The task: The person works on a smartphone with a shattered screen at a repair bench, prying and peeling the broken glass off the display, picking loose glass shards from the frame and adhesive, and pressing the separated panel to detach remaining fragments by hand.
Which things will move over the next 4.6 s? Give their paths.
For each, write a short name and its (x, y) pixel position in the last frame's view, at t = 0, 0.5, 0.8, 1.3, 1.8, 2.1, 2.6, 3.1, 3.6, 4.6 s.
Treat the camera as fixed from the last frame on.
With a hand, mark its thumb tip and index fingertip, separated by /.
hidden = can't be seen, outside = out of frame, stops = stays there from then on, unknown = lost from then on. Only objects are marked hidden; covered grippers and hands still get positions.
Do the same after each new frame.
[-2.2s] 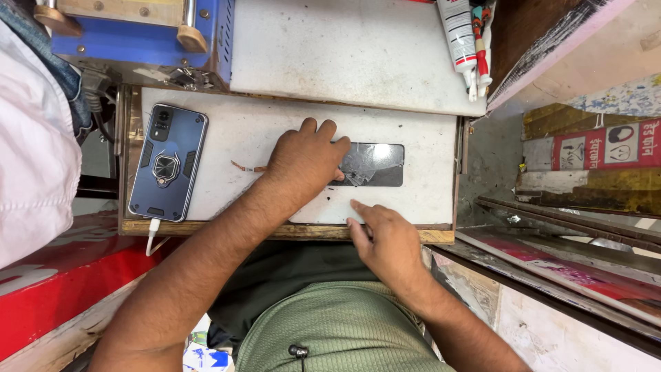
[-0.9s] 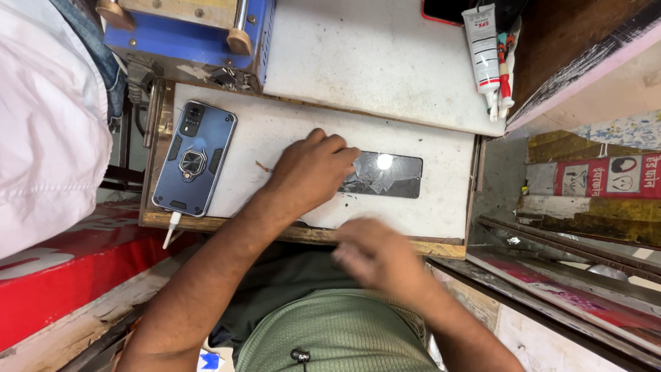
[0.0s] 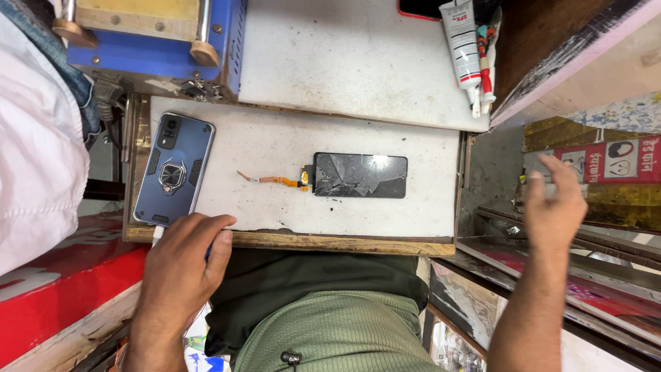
round blue spool with yellow label: (209, 251) (250, 219) hidden hidden hidden hidden (208, 177) stops
left hand: (232, 235)/(229, 219) (262, 207)/(261, 194) (316, 184)/(320, 158) (367, 148)/(361, 131) (284, 170)/(281, 146) (241, 166)/(228, 144) (327, 178)/(322, 149) (329, 182)/(320, 152) stops
right hand: (542, 167)/(533, 165) (481, 210)/(482, 201) (474, 204)/(478, 187) (419, 221)/(424, 224) (504, 205)/(503, 197) (410, 196)/(413, 177) (391, 185)/(389, 149) (388, 185)/(390, 157) (387, 187)/(392, 157) (391, 181)/(404, 157)

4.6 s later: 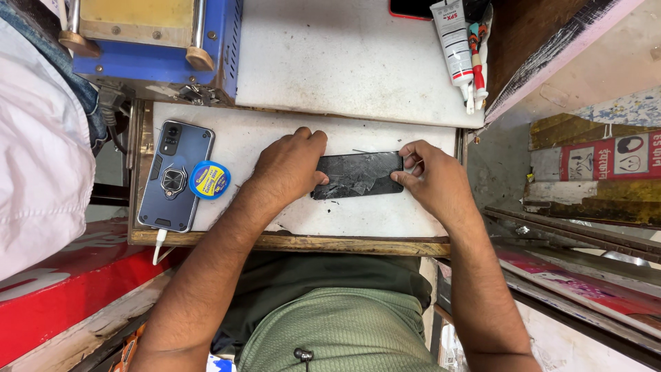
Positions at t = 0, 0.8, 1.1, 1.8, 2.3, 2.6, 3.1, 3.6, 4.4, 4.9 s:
cracked phone display with orange flex cable: (357, 175) (357, 174) (363, 176) (392, 134) (406, 128) (405, 127) (411, 127) (415, 128) (415, 128) (420, 124)
small black-edged glass shard: (362, 151) (362, 151) (362, 151) (362, 151) (362, 151) hidden hidden hidden (375, 154) (373, 156)
left hand: (327, 184)/(315, 152) (325, 179)/(323, 155) (345, 178)/(343, 157) (336, 145)/(332, 125) (361, 161)/(355, 133) (379, 143)/(369, 123) (372, 149)/(370, 128) (374, 146)/(374, 137) (367, 146)/(373, 136) (381, 159)/(370, 156)
right hand: (392, 181)/(404, 156) (396, 178)/(404, 151) (400, 177)/(410, 155) (429, 138)/(430, 127) (441, 143)/(448, 130) (437, 147)/(445, 136) (444, 143)/(451, 130) (448, 136)/(456, 122) (449, 136)/(455, 125) (455, 135)/(463, 120)

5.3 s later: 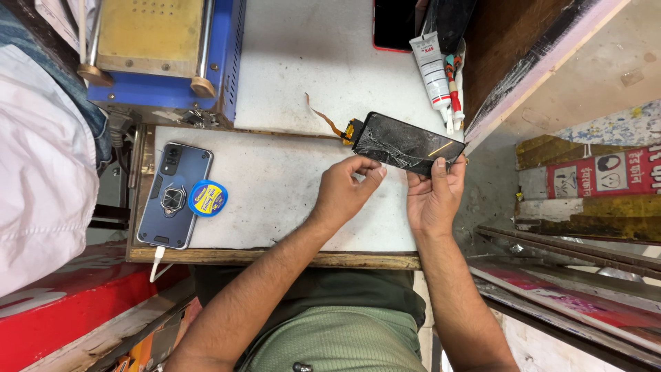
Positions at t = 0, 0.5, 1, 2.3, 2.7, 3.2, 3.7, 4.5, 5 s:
cracked phone display with orange flex cable: (408, 145) (411, 146) (412, 147) (414, 149) (415, 150) (412, 146) (381, 138) (392, 147) (393, 151)
left hand: (385, 170)/(382, 169) (373, 184)/(359, 183) (368, 150)/(365, 157) (367, 150)/(369, 153) (369, 156)/(372, 156) (378, 171)/(376, 164) (359, 151)/(368, 152) (369, 162)/(377, 158) (371, 164)/(379, 162)
right hand: (442, 156)/(449, 142) (443, 159)/(450, 146) (444, 161)/(453, 150) (446, 164)/(457, 154) (448, 162)/(457, 152) (444, 160)/(452, 146) (423, 165)/(431, 145) (406, 166)/(404, 156) (406, 166)/(404, 168)

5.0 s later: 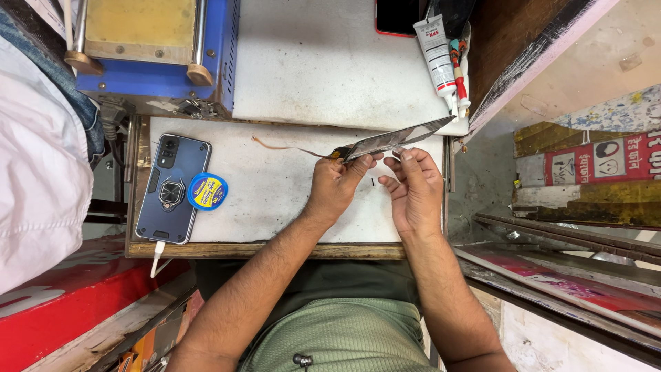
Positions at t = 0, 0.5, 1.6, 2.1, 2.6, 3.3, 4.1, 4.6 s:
cracked phone display with orange flex cable: (395, 139) (381, 126) stops
left hand: (372, 154)/(380, 152) (358, 144)/(370, 143) (361, 143)/(372, 139) (361, 146)/(371, 147) (358, 144)/(369, 147) (351, 139)/(362, 137) stops
right hand: (408, 155)/(406, 157) (388, 166)/(393, 159) (380, 155)/(383, 143) (377, 151)/(383, 142) (375, 153)/(379, 148) (373, 158)/(378, 148) (374, 154)/(371, 155) (374, 159)/(371, 162)

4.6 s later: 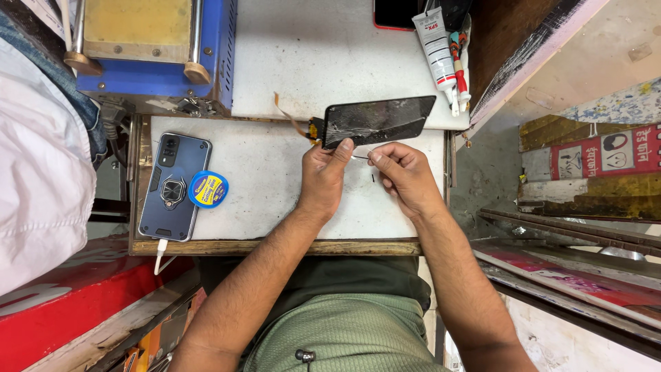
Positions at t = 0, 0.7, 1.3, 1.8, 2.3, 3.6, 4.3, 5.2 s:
cracked phone display with orange flex cable: (378, 121) (380, 124) (383, 125) (394, 138) (393, 167) (365, 212) (365, 215) (374, 195)
left hand: (350, 139)/(359, 137) (352, 138)/(360, 139) (355, 138)/(364, 137) (320, 156)/(335, 144) (350, 234)/(369, 223) (322, 208)/(327, 179) (319, 213)/(322, 184) (304, 222)/(300, 194)
right hand: (375, 155)/(372, 158) (370, 148)/(366, 155) (415, 148)/(415, 142) (436, 146)/(433, 143) (440, 144)/(387, 129) (361, 192)/(334, 183) (362, 192)/(338, 182) (382, 169)/(356, 140)

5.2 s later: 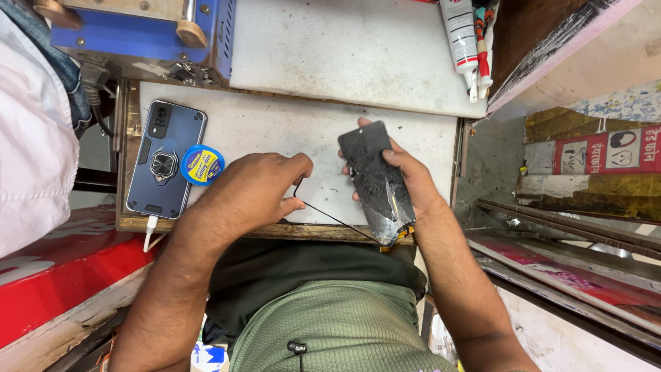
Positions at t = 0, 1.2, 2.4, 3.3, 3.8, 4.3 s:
cracked phone display with orange flex cable: (376, 181) (395, 159) (417, 142) (416, 145) (413, 148) (418, 149)
clear glass sheet with black border: (336, 207) (392, 173) (334, 152) stops
left hand: (302, 205)/(300, 176) (317, 177)/(315, 168) (399, 180)/(394, 168) (377, 160)/(375, 155) (392, 181)/(383, 180) (372, 161)/(366, 160)
right hand: (387, 154)/(360, 122) (417, 138)/(404, 102) (449, 145)/(451, 90) (454, 132)/(444, 88) (445, 141)/(439, 94) (460, 135)/(441, 95)

